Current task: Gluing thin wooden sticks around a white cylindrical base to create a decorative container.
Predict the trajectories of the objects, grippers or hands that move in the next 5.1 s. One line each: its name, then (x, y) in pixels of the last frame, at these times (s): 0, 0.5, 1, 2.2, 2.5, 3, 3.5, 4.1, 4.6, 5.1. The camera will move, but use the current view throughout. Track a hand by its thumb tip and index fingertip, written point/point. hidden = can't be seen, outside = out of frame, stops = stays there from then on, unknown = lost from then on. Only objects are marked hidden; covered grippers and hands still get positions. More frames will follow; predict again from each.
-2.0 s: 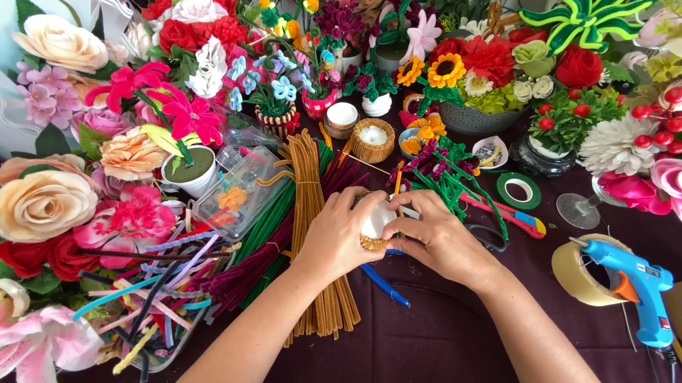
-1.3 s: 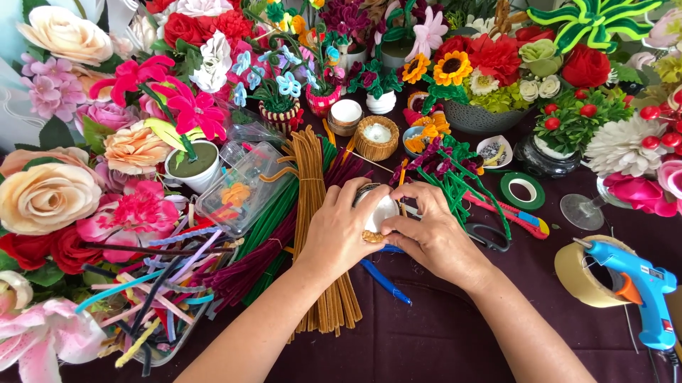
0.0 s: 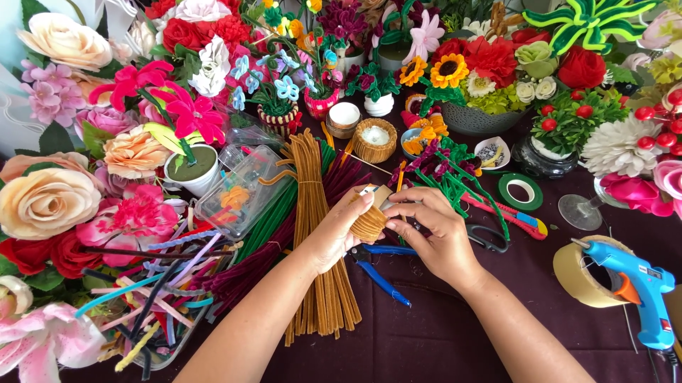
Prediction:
small white jar partly covered in brown pipe cleaners: (371, 213) (371, 215) (368, 205) (338, 181) (341, 183) (338, 183) (367, 200) (373, 209) (363, 197) (354, 193)
single golden-brown pipe cleaner: hidden hidden hidden hidden hidden (448, 249) (436, 251) (435, 254) (446, 240) (418, 214)
left hand: (366, 198)/(377, 196) (373, 201)/(383, 196) (368, 191)/(374, 178) (330, 170)/(333, 160) (334, 171)/(336, 159) (330, 171)/(336, 163) (359, 192)/(367, 174) (374, 202)/(378, 182) (387, 217)/(362, 171) (375, 208)/(355, 162)
right hand: (388, 223)/(386, 213) (392, 222)/(388, 217) (402, 211)/(401, 207) (350, 267)/(343, 273) (339, 278)/(341, 286) (458, 236)/(451, 228) (394, 222)/(398, 208) (386, 223)/(388, 219) (426, 204)/(416, 191) (425, 215)/(416, 211)

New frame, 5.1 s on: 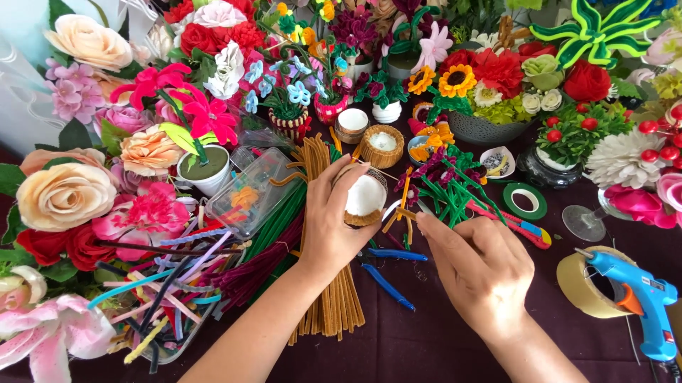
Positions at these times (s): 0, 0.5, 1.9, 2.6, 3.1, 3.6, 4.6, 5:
small white jar partly covered in brown pipe cleaners: (362, 197) (371, 205) (372, 205) (375, 209) (366, 198) (373, 205) stops
single golden-brown pipe cleaner: (426, 219) (453, 239) (459, 234) (460, 233) (458, 235) (456, 230) (467, 231) (459, 229)
left hand: (382, 212)/(365, 167) (387, 220)/(380, 176) (378, 225)/(382, 177) (383, 228)/(385, 180) (393, 227)/(367, 172) (389, 225)/(378, 175) (384, 228)/(377, 175) (380, 226)/(380, 173)
right hand: (433, 220)/(424, 215) (399, 229)/(406, 222) (405, 228)/(398, 226) (403, 228)/(395, 228) (410, 221)/(391, 212) (405, 220)/(397, 217) (408, 222)/(392, 222) (407, 213)/(401, 211)

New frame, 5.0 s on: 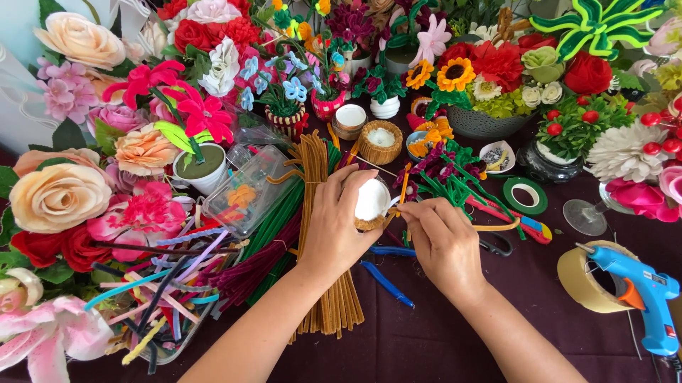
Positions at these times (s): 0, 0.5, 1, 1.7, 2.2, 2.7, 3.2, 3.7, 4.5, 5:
small white jar partly covered in brown pipe cleaners: (370, 203) (383, 210) (387, 214) (394, 219) (377, 203) (377, 202) (374, 197) (376, 195) (377, 201) (380, 204)
single golden-brown pipe cleaner: (458, 224) (479, 229) (479, 228) (481, 222) (464, 225) (461, 225) (474, 232) (459, 247) (454, 249) (454, 251)
left hand: (378, 223)/(378, 169) (397, 236)/(401, 187) (397, 239)/(409, 196) (411, 251)/(416, 198) (401, 229)/(388, 171) (398, 228)/(386, 171) (398, 220)/(380, 181) (390, 208)/(382, 196) (383, 203)/(374, 205) (384, 208)/(369, 206)
right hand: (405, 209)/(399, 207) (424, 201)/(420, 201) (418, 199)/(415, 199) (422, 198)/(418, 197) (412, 211)/(403, 209) (412, 215)/(402, 215) (417, 214)/(400, 209) (403, 214)/(393, 207) (397, 218)/(390, 214) (394, 221)/(388, 216)

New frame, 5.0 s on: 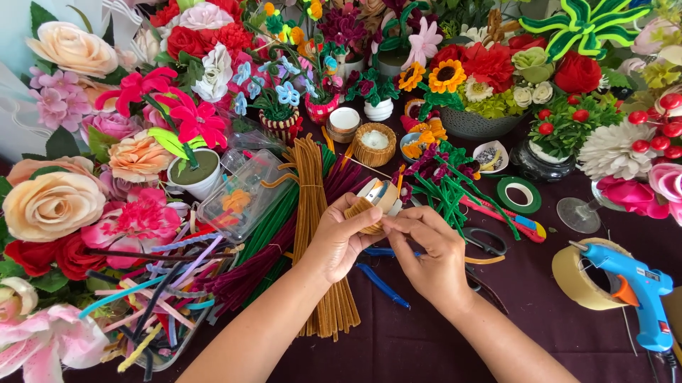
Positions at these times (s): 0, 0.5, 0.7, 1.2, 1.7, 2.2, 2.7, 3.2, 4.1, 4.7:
small white jar partly covered in brown pipe cleaners: (374, 206) (368, 199) (375, 204) (375, 205) (376, 206) (377, 208) (378, 210) (360, 193) (372, 207) (370, 217)
single golden-brown pipe cleaner: (448, 252) (446, 250) (446, 245) (446, 246) (444, 246) (444, 247) (449, 247) (430, 243) (438, 249) (438, 250)
left hand: (379, 211)/(363, 208) (389, 230)/(372, 196) (392, 238)/(379, 204) (384, 235)/(380, 208) (382, 232)/(379, 211) (383, 235)/(382, 212) (384, 236)/(384, 211) (364, 195)/(354, 183) (376, 209)/(379, 180) (381, 215)/(385, 202)
right hand: (388, 224)/(382, 218) (397, 223)/(393, 210) (394, 228)/(390, 220) (394, 226)/(396, 217) (392, 229)/(390, 221) (392, 230)/(391, 226) (392, 231)/(391, 226) (386, 223)/(382, 218) (394, 225)/(388, 218) (386, 231)/(382, 220)

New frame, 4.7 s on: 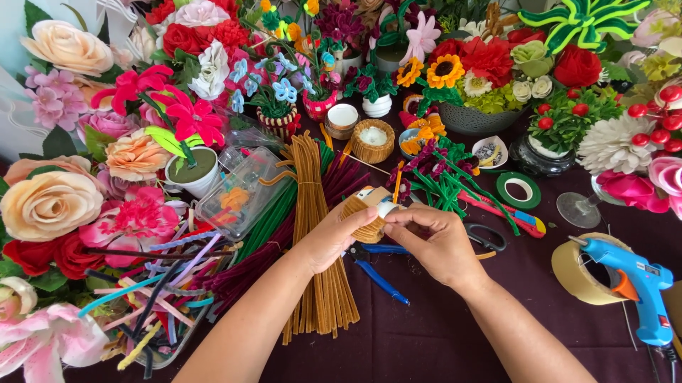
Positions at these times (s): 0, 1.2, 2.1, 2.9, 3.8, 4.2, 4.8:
small white jar partly covered in brown pipe cleaners: (369, 214) (342, 190) (351, 196) (331, 187) (368, 210) stops
single golden-brown pipe cleaner: (437, 246) (410, 168) (427, 175) (417, 217) (434, 217) stops
blue-handled wire cutters: (373, 264) (382, 231) (385, 232) (364, 273) stops
left hand: (379, 212)/(383, 198) (347, 188)/(341, 170) (361, 199)/(349, 173) (329, 185)/(320, 165) (382, 221)/(369, 178) stops
right hand: (385, 228)/(380, 217) (386, 245)/(366, 233) (381, 225)/(375, 250) (355, 278)/(366, 240) (387, 217)/(387, 214) (385, 218)/(378, 218) (385, 220)/(386, 212)

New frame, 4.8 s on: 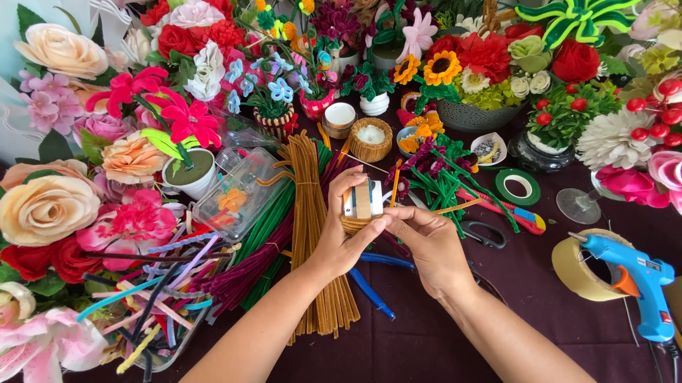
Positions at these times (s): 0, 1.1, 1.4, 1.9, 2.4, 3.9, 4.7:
small white jar partly covered in brown pipe cleaners: (362, 205) (343, 190) (345, 193) (349, 204) (353, 197) (359, 204) (354, 200)
single golden-brown pipe cleaner: (433, 214) (437, 224) (441, 197) (430, 204) (435, 216) (433, 224) (429, 224)
left hand: (383, 221)/(363, 179) (320, 179)/(333, 160) (318, 176)/(349, 164) (317, 178)/(373, 184) (384, 218)/(349, 164) (372, 221)/(370, 177) (379, 218)/(350, 170)
right hand: (382, 219)/(383, 210) (387, 211)/(378, 210) (426, 189)/(422, 186) (416, 198)/(412, 197) (402, 205)/(396, 203) (391, 217)/(384, 221) (392, 217)/(374, 211)

